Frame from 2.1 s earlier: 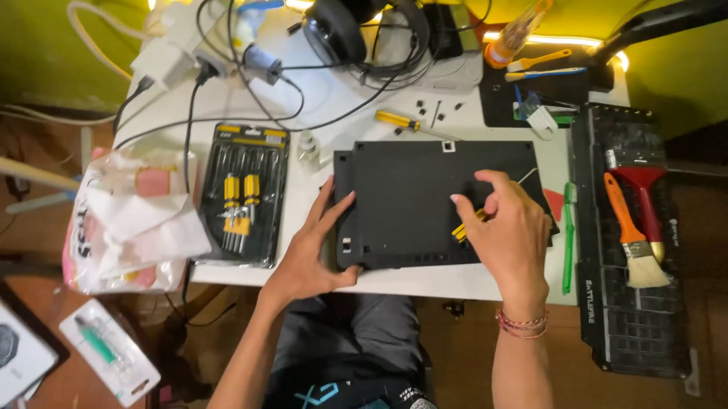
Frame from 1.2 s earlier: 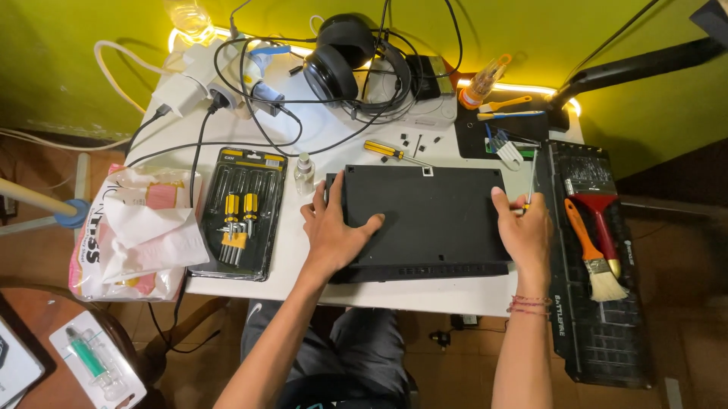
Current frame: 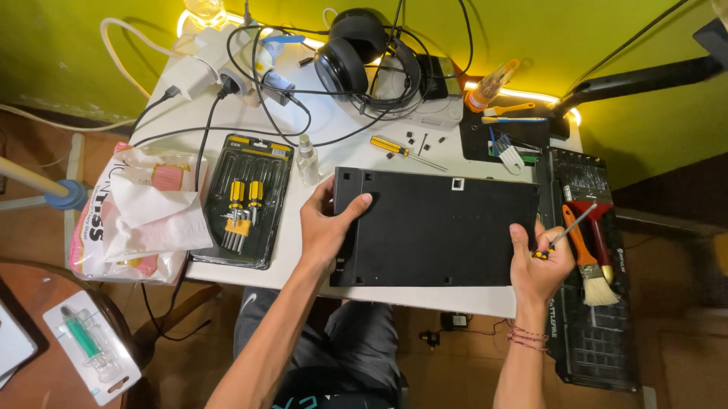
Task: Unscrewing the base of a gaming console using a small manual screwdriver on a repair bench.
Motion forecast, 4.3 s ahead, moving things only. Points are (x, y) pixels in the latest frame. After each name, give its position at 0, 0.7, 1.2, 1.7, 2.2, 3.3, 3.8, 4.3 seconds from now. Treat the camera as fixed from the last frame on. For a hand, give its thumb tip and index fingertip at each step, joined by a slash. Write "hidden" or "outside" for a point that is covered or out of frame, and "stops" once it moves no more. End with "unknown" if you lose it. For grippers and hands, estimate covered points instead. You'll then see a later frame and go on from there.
black gaming console: (435, 228) (435, 230) (431, 230) (423, 232) (417, 231) (410, 234) stops
long yellow and black screwdriver: (555, 241) (555, 246) (458, 239) (411, 213) (389, 196) hidden (363, 176) hidden
left hand: (373, 197)/(344, 174) (362, 203)/(355, 162) (358, 205)/(358, 165) (355, 206)/(358, 166) stops
right hand: (517, 222)/(540, 256) (536, 233)/(541, 257) (450, 258)/(457, 231) (405, 221)/(407, 209) (399, 218)/(408, 216) (411, 178)/(387, 183) (355, 204)/(386, 163) (350, 173)/(415, 180)

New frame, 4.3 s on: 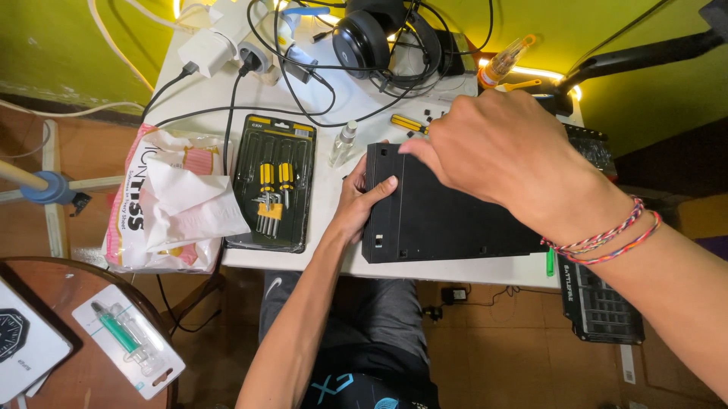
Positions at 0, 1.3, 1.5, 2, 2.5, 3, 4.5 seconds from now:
right hand: (407, 148)/(473, 153) (466, 123)/(477, 164) (454, 161)/(435, 118) (447, 145)/(424, 121) (449, 165)/(455, 131) (416, 183)/(454, 129) (436, 175)/(451, 145)

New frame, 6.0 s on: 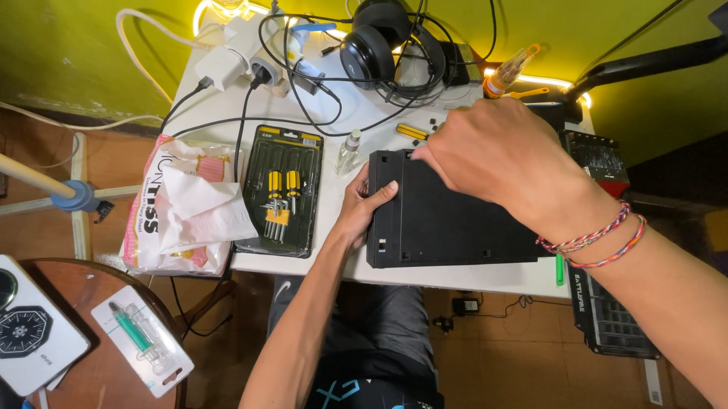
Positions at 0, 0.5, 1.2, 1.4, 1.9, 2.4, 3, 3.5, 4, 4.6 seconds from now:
long yellow and black screwdriver: (414, 156) (423, 153) (449, 155) (448, 153) (455, 152) (432, 162) (486, 125) (515, 104) (475, 103) (449, 113)
small dark screw: hidden hidden hidden hidden hidden hidden hidden (485, 122) (464, 117) (456, 126)
right hand: (423, 144)/(475, 169) (434, 147)/(467, 149) (473, 148)/(470, 147) (444, 156)/(495, 147) (449, 162)/(491, 151) (411, 161)/(417, 148) (466, 120)/(460, 113) (491, 119)/(493, 102) (470, 115)/(468, 114) (446, 126)/(447, 129)

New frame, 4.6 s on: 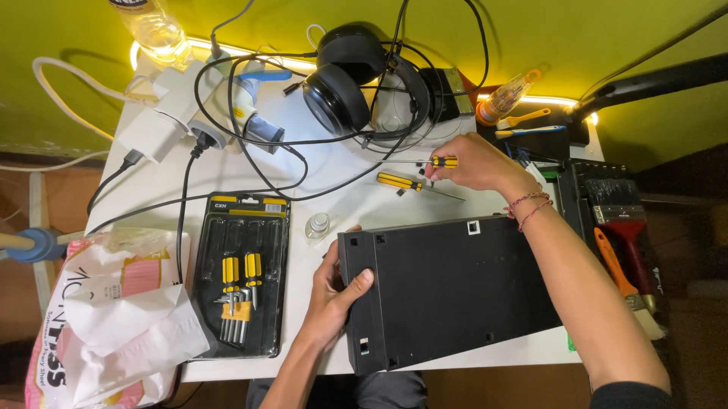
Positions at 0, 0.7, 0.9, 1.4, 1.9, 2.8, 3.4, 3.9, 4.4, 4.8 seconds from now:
long yellow and black screwdriver: (431, 162) (429, 160) (432, 158) (609, 219) (581, 267) (467, 380) (436, 392) (389, 388) (394, 386) (398, 384)
right hand: (428, 178)/(430, 180) (427, 171)/(431, 173) (429, 171)/(433, 169) (573, 219)/(579, 233) (544, 275)/(544, 264) (487, 392)/(470, 372) (451, 403)/outside (446, 404)/outside (470, 385)/(433, 408) (444, 390)/outside

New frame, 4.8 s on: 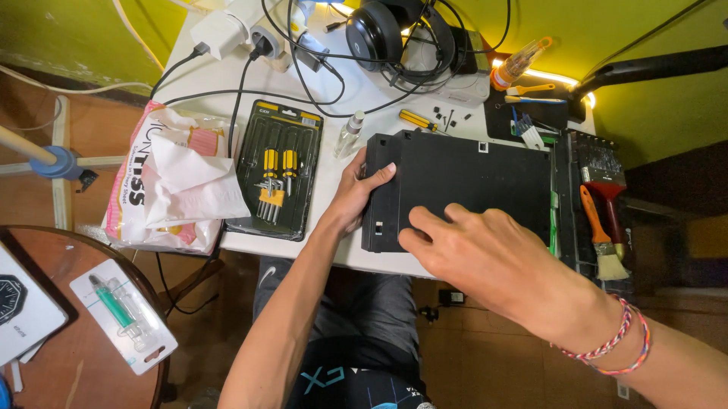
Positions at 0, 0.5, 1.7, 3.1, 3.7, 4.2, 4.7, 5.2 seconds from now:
long yellow and black screwdriver: (416, 240) (420, 239) (406, 237) hidden (437, 243) (407, 234) (442, 233) (419, 236)
right hand: (454, 239)/(439, 253) (431, 243)/(466, 254) (423, 276)/(439, 246) (468, 240)/(446, 250) (455, 248)/(449, 255) (445, 234)/(457, 252) (470, 223)/(463, 247) (432, 240)/(467, 240)

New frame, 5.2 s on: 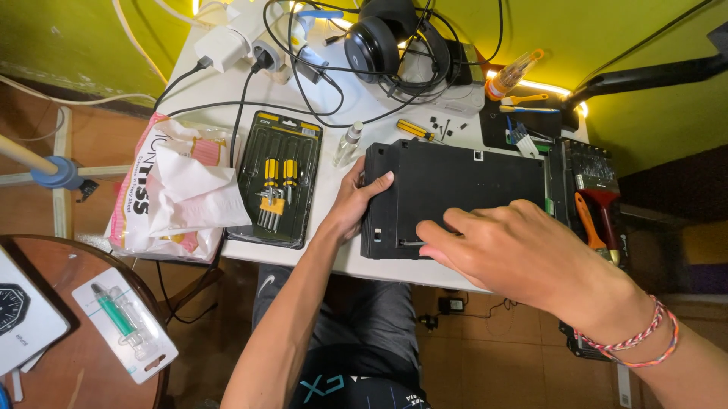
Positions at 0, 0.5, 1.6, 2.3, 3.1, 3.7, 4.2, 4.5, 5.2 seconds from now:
long yellow and black screwdriver: (416, 243) (451, 227) (435, 240) (482, 214) (483, 116) (451, 123) (448, 125) (479, 98) (626, 202)
small dark screw: hidden (404, 241) hidden (442, 204) hidden hidden hidden (448, 130) (448, 130)
right hand: (430, 247)/(464, 247) (457, 228)/(448, 222) (417, 249)/(424, 239) (450, 204)/(450, 199) (469, 120)/(493, 128) (443, 131)/(465, 135) (443, 131)/(459, 135) (460, 103)/(481, 115) (625, 201)/(620, 189)

